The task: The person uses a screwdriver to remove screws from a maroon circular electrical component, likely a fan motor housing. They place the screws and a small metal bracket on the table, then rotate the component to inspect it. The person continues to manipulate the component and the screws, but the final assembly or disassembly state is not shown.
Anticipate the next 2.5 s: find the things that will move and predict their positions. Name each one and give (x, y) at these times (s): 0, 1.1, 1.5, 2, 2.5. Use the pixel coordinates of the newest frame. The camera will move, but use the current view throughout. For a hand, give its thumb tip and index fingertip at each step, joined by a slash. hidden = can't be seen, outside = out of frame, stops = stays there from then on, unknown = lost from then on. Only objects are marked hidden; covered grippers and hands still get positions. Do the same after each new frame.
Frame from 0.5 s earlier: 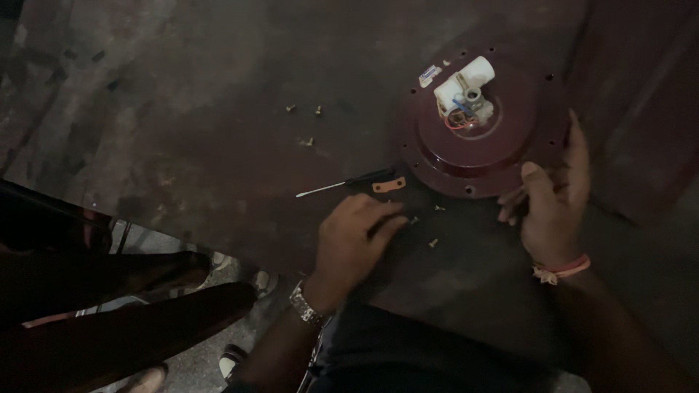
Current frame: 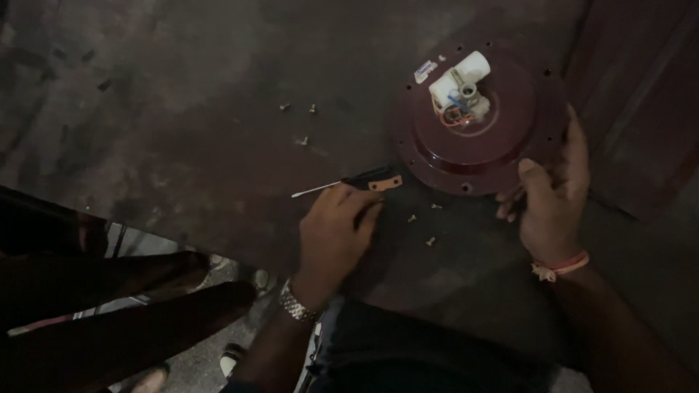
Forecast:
small metal screw: (312, 108) (312, 108) (312, 108) (308, 111) (302, 123)
left hand: (379, 208)/(375, 196) (419, 230)/(416, 217) (291, 137)/(279, 121) (305, 111)/(297, 107) (303, 116)/(296, 107)
right hand: (528, 162)/(559, 102) (521, 169)/(551, 110) (520, 167)/(555, 112) (523, 168)/(556, 109) (527, 176)/(565, 119)

